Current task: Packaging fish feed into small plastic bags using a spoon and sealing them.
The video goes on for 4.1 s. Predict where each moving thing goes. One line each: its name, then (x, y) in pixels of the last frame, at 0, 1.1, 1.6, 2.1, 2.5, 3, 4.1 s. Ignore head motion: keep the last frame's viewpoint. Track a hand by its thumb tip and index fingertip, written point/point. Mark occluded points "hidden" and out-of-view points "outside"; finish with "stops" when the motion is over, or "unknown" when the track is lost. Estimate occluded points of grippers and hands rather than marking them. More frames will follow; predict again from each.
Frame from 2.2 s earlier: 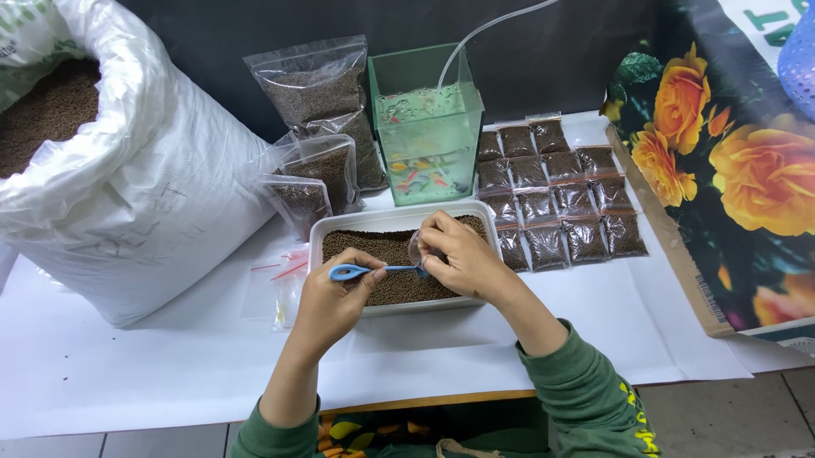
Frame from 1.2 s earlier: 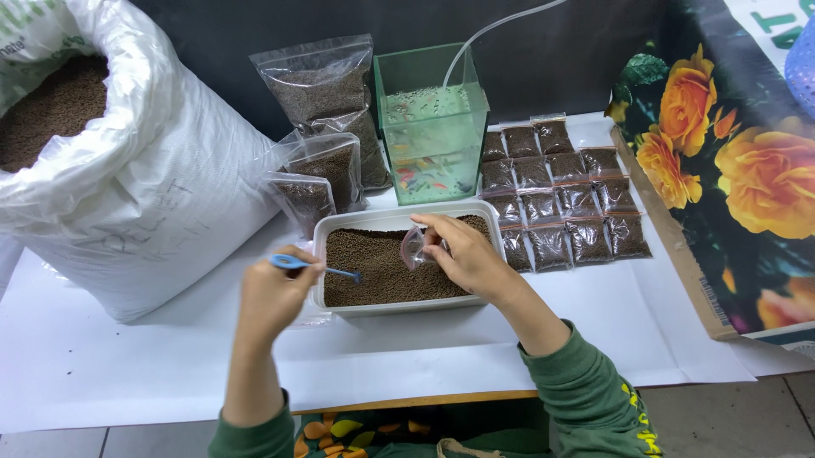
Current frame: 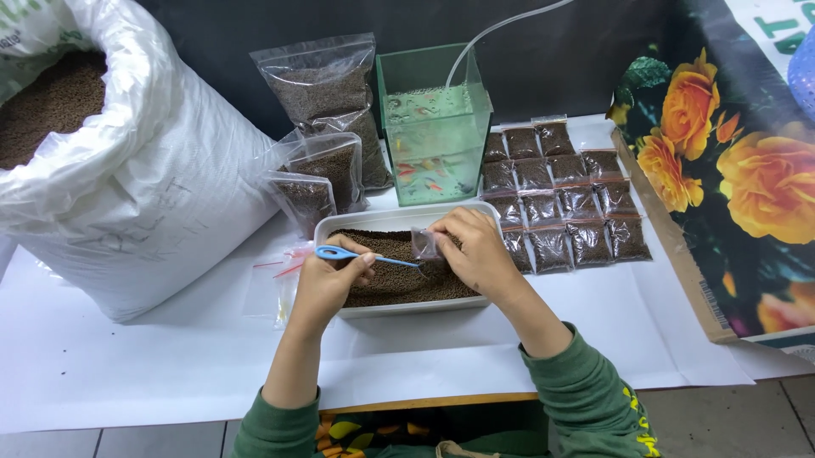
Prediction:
left hand: (373, 257)/(369, 255) (366, 256)/(354, 251) (356, 257)/(337, 235) (373, 251)/(366, 250) (388, 262)/(382, 256) (384, 257)/(379, 252) (345, 238)/(341, 242)
right hand: (436, 236)/(429, 235) (433, 243)/(429, 242) (436, 239)/(432, 237) (442, 234)/(438, 233) (446, 232)/(442, 229) (450, 225)/(447, 223) (439, 242)/(434, 240)

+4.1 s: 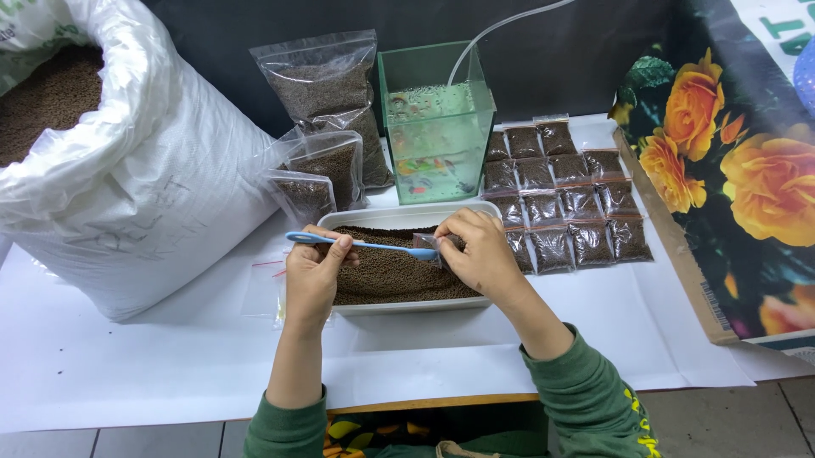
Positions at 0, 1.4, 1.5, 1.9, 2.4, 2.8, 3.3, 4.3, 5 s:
blue plastic spoon: (363, 246) (390, 272) (389, 267) (376, 257) (366, 245) (354, 238) (351, 240) (343, 242) (397, 273)
small clear zip bag: (430, 248) (440, 238) (440, 237) (443, 235) (430, 249) (424, 251) (422, 258) (451, 224) (450, 227)
left hand: (347, 237)/(342, 241) (400, 276)/(391, 264) (394, 271)/(384, 261) (364, 250)/(354, 249) (355, 238)/(345, 243) (343, 235)/(336, 241) (336, 234)/(328, 239) (326, 235)/(320, 239) (397, 280)/(396, 271)
right hand: (442, 242)/(436, 241) (451, 226)/(448, 225) (453, 226)/(448, 224) (457, 227)/(451, 226) (442, 245)/(439, 243) (436, 243)/(429, 241) (436, 253)/(423, 254) (465, 219)/(463, 185) (464, 220)/(458, 192)

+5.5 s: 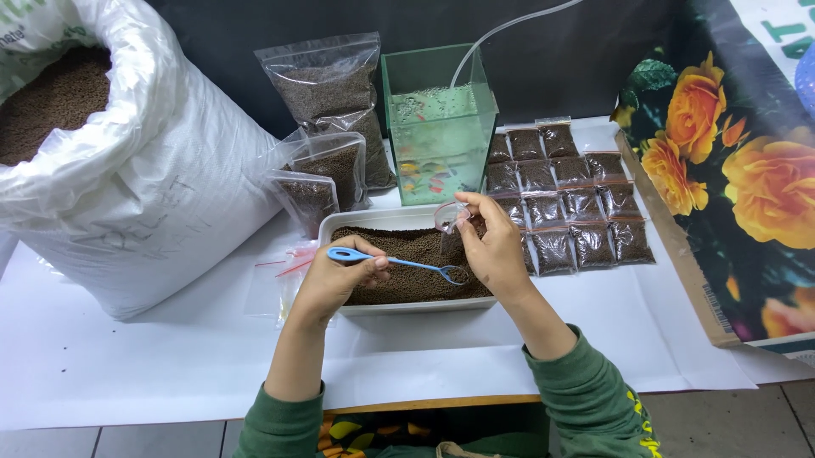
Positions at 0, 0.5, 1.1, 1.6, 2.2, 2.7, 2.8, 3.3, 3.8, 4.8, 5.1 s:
blue plastic spoon: (396, 262) (371, 241) (357, 231) (385, 257) (395, 271) (391, 262) (388, 257) (366, 238) (372, 242) (327, 245) (328, 244)
left hand: (390, 262)/(383, 257) (352, 239)/(350, 241) (335, 229)/(338, 233) (381, 259)/(377, 255) (398, 275)/(393, 269) (388, 263)/(383, 259) (378, 255)/(373, 255) (344, 231)/(344, 239) (366, 245)/(359, 245) (322, 247)/(328, 241) (334, 246)/(334, 242)
right hand: (462, 221)/(457, 195) (455, 234)/(444, 208) (458, 232)/(447, 203) (464, 221)/(458, 198) (458, 226)/(451, 204) (459, 226)/(450, 207) (458, 227)/(451, 206) (454, 232)/(441, 215) stops

